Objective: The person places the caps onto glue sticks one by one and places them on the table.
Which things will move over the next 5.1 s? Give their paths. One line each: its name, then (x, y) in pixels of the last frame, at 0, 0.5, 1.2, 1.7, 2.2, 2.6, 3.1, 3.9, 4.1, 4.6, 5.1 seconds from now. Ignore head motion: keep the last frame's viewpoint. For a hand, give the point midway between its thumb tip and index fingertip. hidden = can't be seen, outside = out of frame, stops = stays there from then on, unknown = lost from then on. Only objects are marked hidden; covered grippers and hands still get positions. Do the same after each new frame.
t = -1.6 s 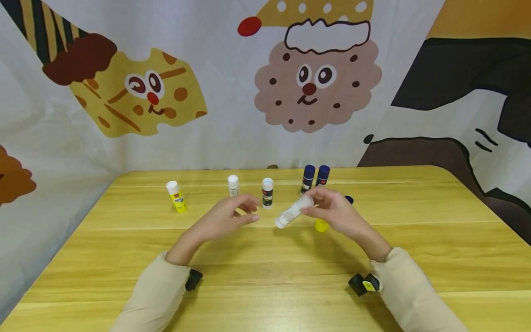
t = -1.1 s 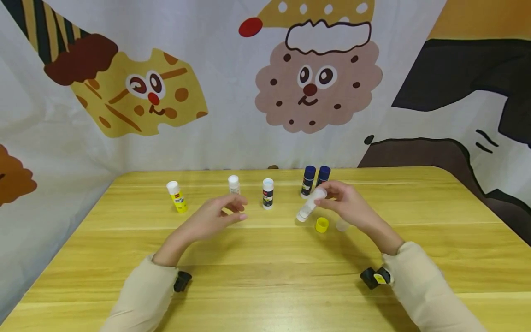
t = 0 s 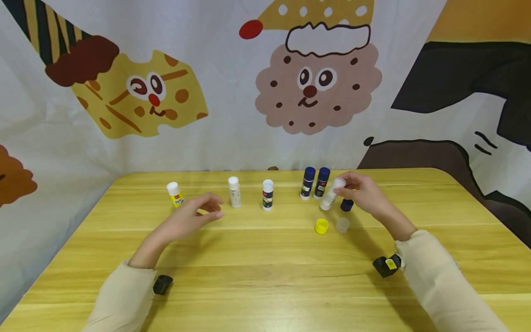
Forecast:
left hand: (224, 209) (216, 209) (207, 208) (204, 209) (200, 210) (198, 212) (195, 212) (191, 213) (189, 213) (185, 214) (181, 212)
right hand: (337, 186) (340, 183) (339, 179) (338, 177) (336, 175) (336, 175) (336, 174) (338, 175) (338, 175) (341, 177) (345, 179)

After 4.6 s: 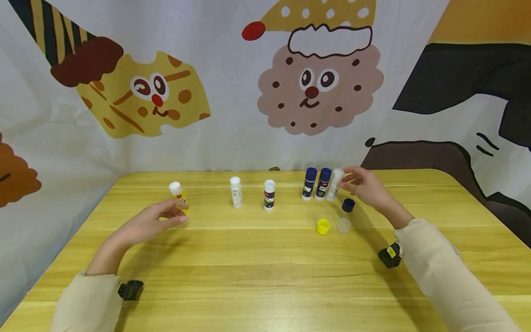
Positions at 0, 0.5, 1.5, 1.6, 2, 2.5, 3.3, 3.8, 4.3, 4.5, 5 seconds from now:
yellow glue stick: (178, 196) (178, 196) (178, 196) (178, 196) (178, 196) (178, 196) (179, 197) (178, 199) (179, 201) (181, 202) (189, 203)
left hand: (188, 214) (183, 212) (172, 203) (172, 202) (174, 197) (178, 194) (180, 196) (179, 197) (181, 198) (183, 199) (191, 200)
right hand: (343, 178) (347, 180) (347, 192) (347, 193) (343, 198) (339, 204) (332, 213) (327, 218) stops

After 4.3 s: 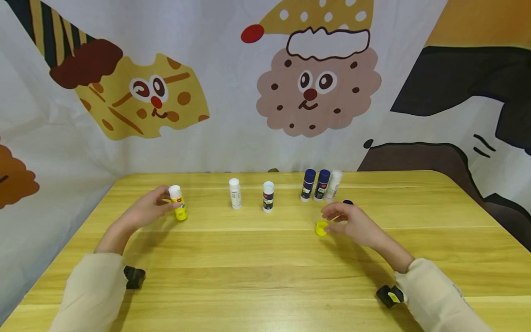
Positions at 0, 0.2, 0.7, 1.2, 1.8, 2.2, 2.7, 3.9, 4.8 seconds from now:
yellow glue stick: (178, 203) (180, 203) (188, 204) (198, 211) (212, 220) (219, 223) (226, 227) (248, 223) (261, 223)
yellow cap: (322, 228) (322, 228) (322, 228) (321, 227) (321, 228) (321, 226) (320, 222) (307, 218) (299, 220)
left hand: (180, 200) (182, 200) (190, 202) (201, 208) (215, 219) (223, 224) (230, 229) (249, 229) (263, 226)
right hand: (326, 221) (325, 222) (323, 222) (322, 223) (322, 224) (323, 223) (321, 221) (307, 218) (298, 222)

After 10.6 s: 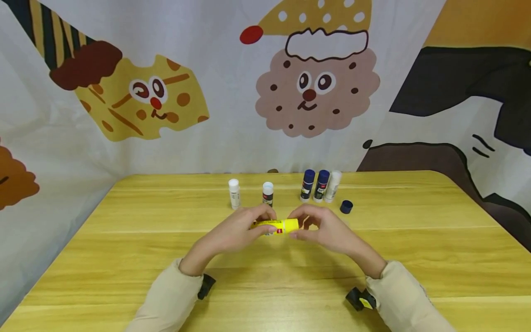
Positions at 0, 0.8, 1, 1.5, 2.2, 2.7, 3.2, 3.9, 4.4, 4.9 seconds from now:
yellow glue stick: (275, 227) (274, 228) (276, 228) (284, 232) (305, 222) (315, 215) (322, 210) (333, 201) (344, 194) (348, 189)
yellow cap: (291, 225) (291, 225) (292, 224) (299, 220) (314, 207) (322, 200) (329, 196) (339, 188) (351, 181) (355, 175)
left hand: (277, 227) (276, 230) (276, 230) (272, 225) (262, 218) (255, 216) (250, 214) (242, 215) (238, 213) (235, 212)
right hand: (291, 230) (292, 232) (292, 230) (297, 225) (311, 211) (321, 203) (327, 199) (338, 191) (350, 183) (354, 175)

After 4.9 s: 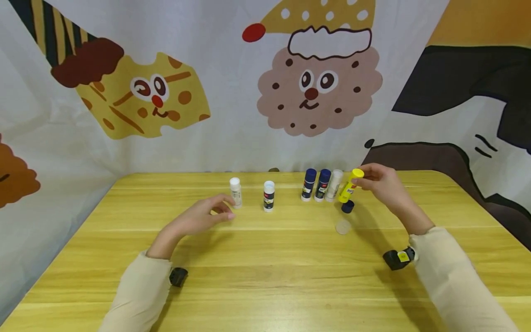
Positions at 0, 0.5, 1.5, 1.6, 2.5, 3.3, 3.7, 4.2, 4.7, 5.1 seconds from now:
right hand: (356, 175) (357, 172) (352, 177) (352, 177) (356, 181) (357, 193) (353, 203) (349, 216) (346, 225) (346, 227)

